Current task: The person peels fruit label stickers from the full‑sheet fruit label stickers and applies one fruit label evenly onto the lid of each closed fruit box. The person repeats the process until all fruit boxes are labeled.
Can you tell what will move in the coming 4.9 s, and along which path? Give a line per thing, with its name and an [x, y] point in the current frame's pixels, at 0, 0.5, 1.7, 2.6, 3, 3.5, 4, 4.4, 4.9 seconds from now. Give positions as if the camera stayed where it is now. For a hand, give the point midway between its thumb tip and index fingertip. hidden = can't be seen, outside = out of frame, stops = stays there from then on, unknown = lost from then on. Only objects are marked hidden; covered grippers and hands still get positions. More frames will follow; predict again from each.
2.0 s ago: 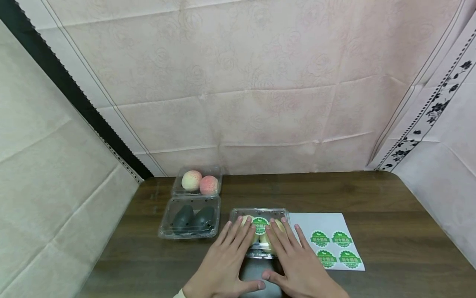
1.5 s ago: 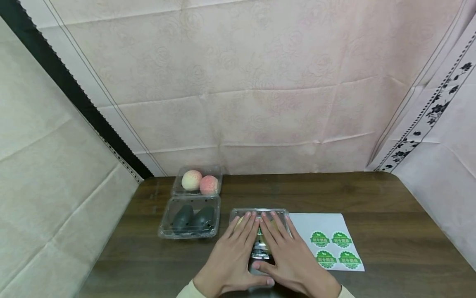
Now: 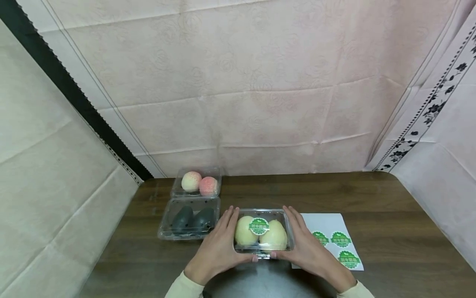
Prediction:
clear box of pale yellow fruit with green label: [261, 233] [261, 234] [261, 234] [261, 231] [261, 229] [261, 225] [262, 221] [262, 215] [261, 210]
left hand: [246, 231] [242, 231] [239, 240] [240, 237] [240, 236] [240, 232] [241, 227] [241, 221] [241, 216]
right hand: [274, 228] [278, 233] [279, 238] [279, 236] [279, 234] [278, 229] [278, 225] [279, 219] [277, 213]

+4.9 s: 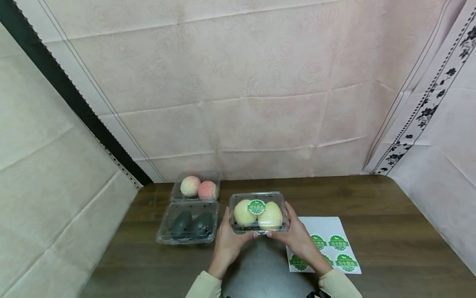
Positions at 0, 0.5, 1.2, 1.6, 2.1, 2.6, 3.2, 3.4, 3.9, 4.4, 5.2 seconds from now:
clear box of pale yellow fruit with green label: [259, 213] [260, 209] [258, 203] [259, 202] [257, 202] [258, 202] [263, 200] [266, 201] [272, 197] [278, 194] [289, 191]
left hand: [239, 219] [241, 213] [240, 209] [240, 207] [234, 204] [230, 211] [237, 210] [241, 209] [248, 206] [254, 202] [266, 202]
right hand: [275, 216] [276, 211] [275, 205] [275, 204] [281, 194] [281, 192] [285, 191] [288, 190] [294, 186] [299, 184] [309, 180]

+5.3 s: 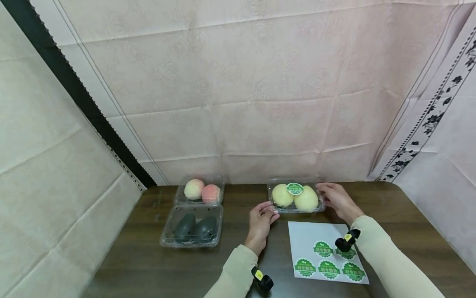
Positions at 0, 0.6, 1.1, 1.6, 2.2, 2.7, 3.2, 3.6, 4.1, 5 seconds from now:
clear box of pale yellow fruit with green label: [295, 195] [304, 195] [309, 194] stops
left hand: [272, 206] [281, 207] [286, 206] [286, 207] [282, 207] [272, 216] [245, 224] [219, 225] [203, 225] [166, 219]
right hand: [316, 185] [326, 184] [330, 185] [336, 186] [339, 186] [315, 201] [290, 212] [264, 220] [247, 225] [223, 229]

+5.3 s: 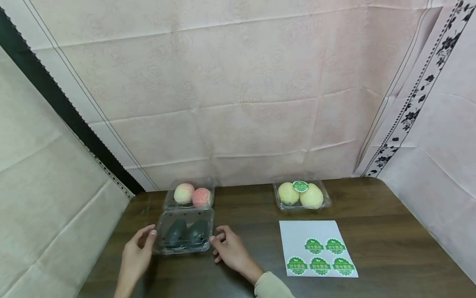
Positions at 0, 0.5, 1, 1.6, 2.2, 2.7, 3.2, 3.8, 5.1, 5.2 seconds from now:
clear box of dark avocados: [184, 231] [184, 231] [184, 231] [185, 232] [185, 236] [191, 237] [200, 237] [210, 237] [225, 235] [226, 234]
left hand: [153, 227] [152, 230] [151, 231] [154, 235] [155, 240] [162, 242] [170, 242] [179, 241] [194, 239] [195, 239]
right hand: [210, 234] [206, 236] [207, 236] [208, 237] [211, 241] [218, 243] [227, 243] [236, 242] [252, 240] [253, 240]

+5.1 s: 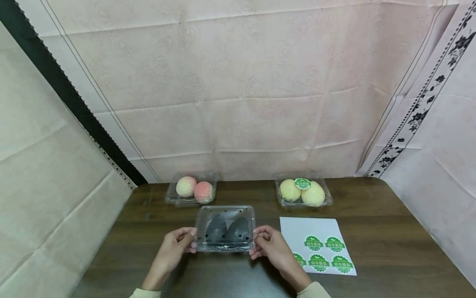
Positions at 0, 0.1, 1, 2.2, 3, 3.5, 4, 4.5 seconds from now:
clear box of dark avocados: [225, 229] [226, 229] [238, 230] [245, 230] [244, 229] [246, 229] [249, 235] [250, 238]
left hand: [194, 232] [196, 232] [208, 232] [213, 232] [220, 230] [221, 227] [224, 234] [224, 235]
right hand: [252, 235] [253, 235] [266, 236] [273, 235] [319, 239] [332, 241] [332, 244] [332, 245]

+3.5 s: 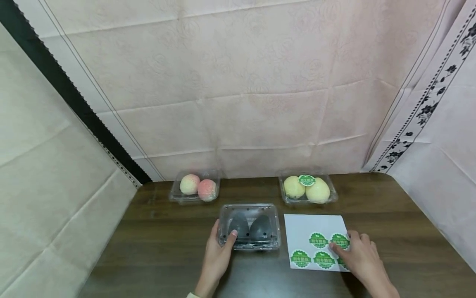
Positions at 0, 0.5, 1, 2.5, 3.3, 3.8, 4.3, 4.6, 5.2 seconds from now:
clear box of dark avocados: [249, 227] [253, 233] stops
white sheet of green fruit label stickers: [320, 242] [320, 242] [320, 242] [318, 251] [323, 249] [325, 238] [312, 232] [308, 231] [313, 230]
left hand: [224, 225] [228, 232] [228, 233] [248, 221] [287, 239] [301, 239] [299, 235] stops
right hand: [337, 238] [337, 242] [337, 242] [327, 247] [328, 243] [331, 231] [308, 225] [298, 230] [298, 233]

